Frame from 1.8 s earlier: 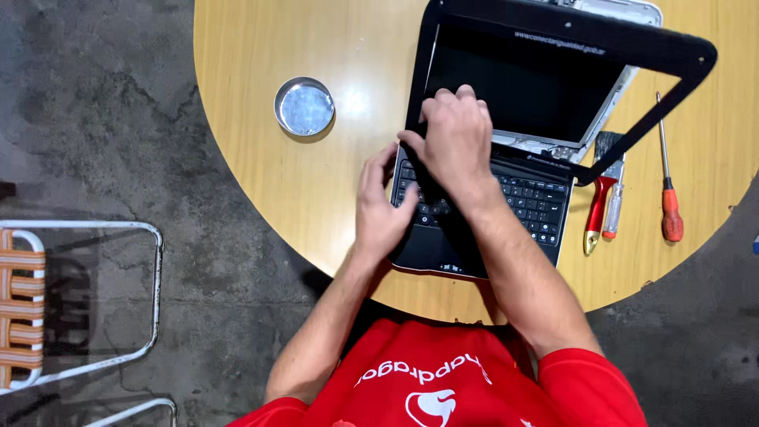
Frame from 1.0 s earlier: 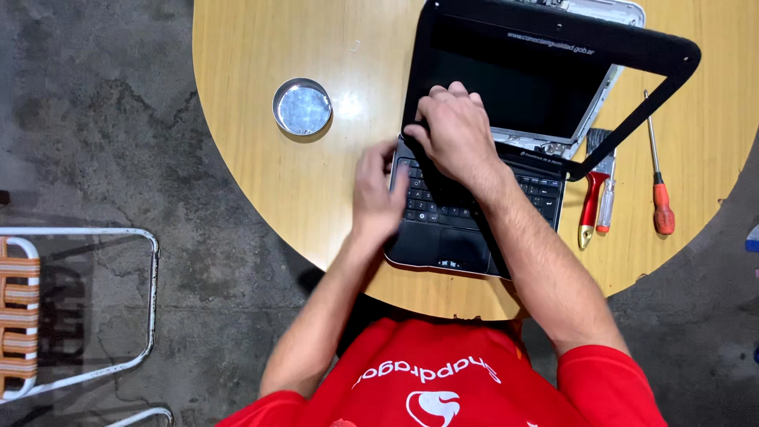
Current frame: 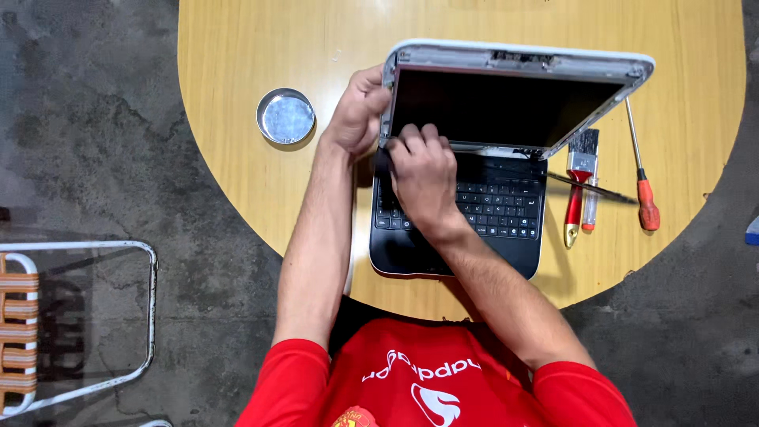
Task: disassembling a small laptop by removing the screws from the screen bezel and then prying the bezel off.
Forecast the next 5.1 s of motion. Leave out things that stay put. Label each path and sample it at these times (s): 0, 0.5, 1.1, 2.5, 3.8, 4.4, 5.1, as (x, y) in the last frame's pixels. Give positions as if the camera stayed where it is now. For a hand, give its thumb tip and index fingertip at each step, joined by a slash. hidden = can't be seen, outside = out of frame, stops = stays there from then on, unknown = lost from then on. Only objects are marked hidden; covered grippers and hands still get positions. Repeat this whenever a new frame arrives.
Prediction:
black screen bezel: (512, 172) (484, 241) (514, 258) (522, 253) (520, 247) (578, 247) (540, 163)
small black and white laptop: (474, 160) (465, 155) (464, 154) stops
left hand: (385, 88)/(413, 73) (378, 100)/(388, 108) (416, 234)/(415, 222) (378, 93)/(364, 125) (381, 164)/(375, 131) (422, 253)/(429, 215) (435, 247)/(432, 239)
right hand: (386, 153)/(395, 153) (393, 187)/(394, 186) (432, 245)/(426, 246) (424, 234)/(419, 233) (422, 239)/(419, 239) (434, 234)/(433, 236) (463, 248)/(456, 238)

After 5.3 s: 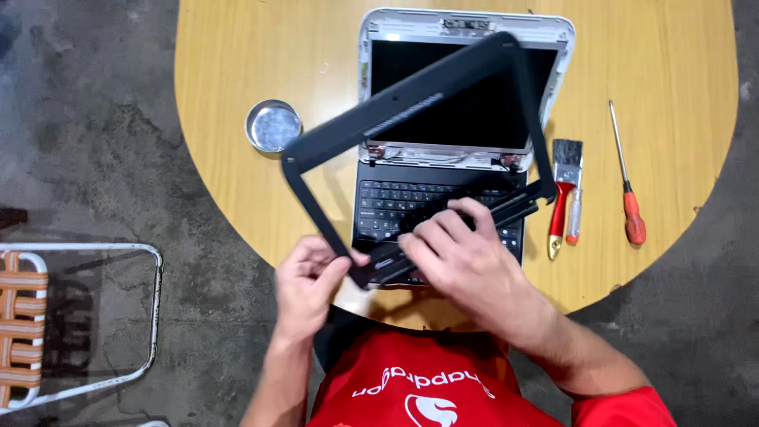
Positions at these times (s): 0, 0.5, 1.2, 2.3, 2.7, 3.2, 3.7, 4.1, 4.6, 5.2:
black screen bezel: (421, 160) (221, 190) (193, 26) (284, 11) stops
small black and white laptop: (448, 157) (448, 157) (448, 157) (448, 157) (442, 158) (448, 132) stops
left hand: (349, 259)/(347, 250) (331, 321)/(249, 246) (197, 122)/(206, 76) (383, 192)/(380, 168) (431, 239)/(427, 216) (435, 223)/(440, 206) (437, 231)/(439, 210) (430, 224)/(433, 211) (463, 208)/(471, 178) (497, 224)/(509, 165)
right hand: (405, 268)/(406, 242) (298, 294)/(277, 268) (397, 228)/(399, 210) (449, 251)/(458, 225) (460, 268)/(473, 230) (468, 242)/(473, 213) (472, 241)/(469, 214) (471, 241)/(470, 211) (599, 207)/(632, 195) (618, 194)/(631, 197)

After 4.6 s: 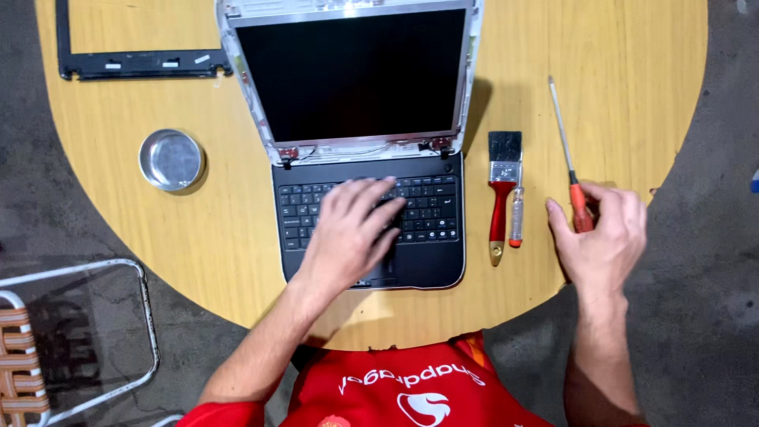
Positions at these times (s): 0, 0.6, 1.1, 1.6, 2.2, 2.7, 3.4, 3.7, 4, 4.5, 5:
long orange-handled screwdriver: (572, 176) (569, 176) (569, 178) (570, 176) (577, 236) (541, 250) (521, 221) (521, 218) (523, 214) (522, 211) (509, 214)
left hand: (395, 230)/(398, 198) (438, 238)/(439, 178) (440, 238)/(446, 165) (443, 237)/(443, 170) (458, 212)/(460, 180) (501, 208)/(526, 192) (479, 182)/(507, 164) (477, 183)/(505, 163) (480, 183)/(512, 153) (476, 186)/(500, 142) (467, 167)/(487, 149)
right hand: (551, 202)/(584, 188) (568, 189)/(581, 192) (570, 192)/(584, 195) (572, 190)/(584, 190) (592, 252)/(616, 248) (545, 282)/(582, 283) (527, 266)/(569, 276) (528, 263)/(571, 273) (521, 264)/(584, 284) (554, 292)/(601, 295) (522, 283)/(545, 305)

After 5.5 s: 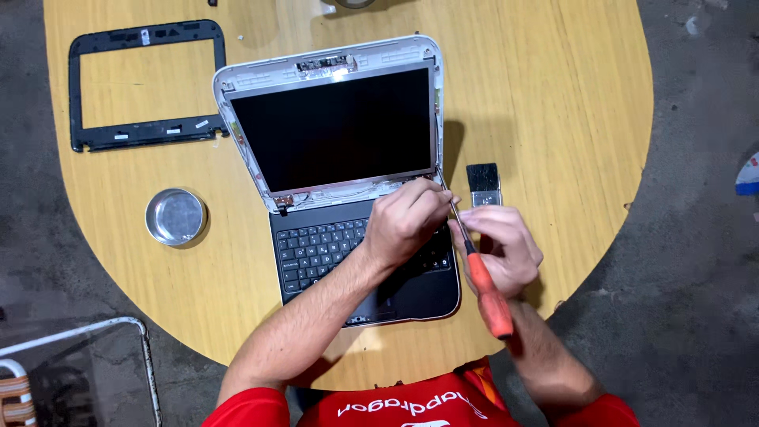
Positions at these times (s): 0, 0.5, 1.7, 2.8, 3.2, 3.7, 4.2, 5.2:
long orange-handled screwdriver: (468, 246) (472, 245) (538, 210) (462, 209) (356, 228) (346, 224) (348, 223) (251, 290)
left hand: (451, 197)/(450, 197) (450, 201)/(458, 192) (409, 172)/(416, 157) (309, 239)/(301, 231) (147, 232)/(138, 234) (159, 204)/(154, 199) (168, 210)/(143, 187) (256, 350)/(251, 332)
right hand: (446, 219)/(467, 221) (444, 220)/(459, 222) (505, 194)/(504, 193) (439, 210)/(435, 204) (336, 238)/(339, 235) (325, 237)/(327, 236) (327, 237)/(329, 237) (255, 266)/(247, 260)

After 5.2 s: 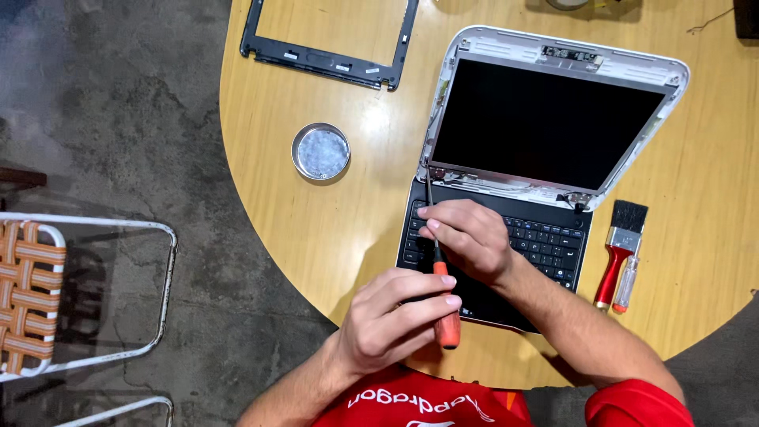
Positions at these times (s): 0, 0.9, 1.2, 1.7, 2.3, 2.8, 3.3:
long orange-handled screwdriver: (438, 255) (437, 248) (437, 245) (424, 245) (417, 246) (417, 255) (427, 243)
left hand: (444, 316)/(454, 298) (444, 305)/(450, 286) (447, 306)/(451, 286) (438, 286)/(437, 266) (427, 262)/(418, 256) (432, 248)/(436, 247) (431, 205)/(418, 134)
right hand: (424, 231)/(430, 224) (420, 222)/(430, 218) (421, 221)/(431, 216) (418, 220)/(410, 212) (414, 218)/(413, 221) (430, 249)/(408, 213) (423, 216)/(423, 209)

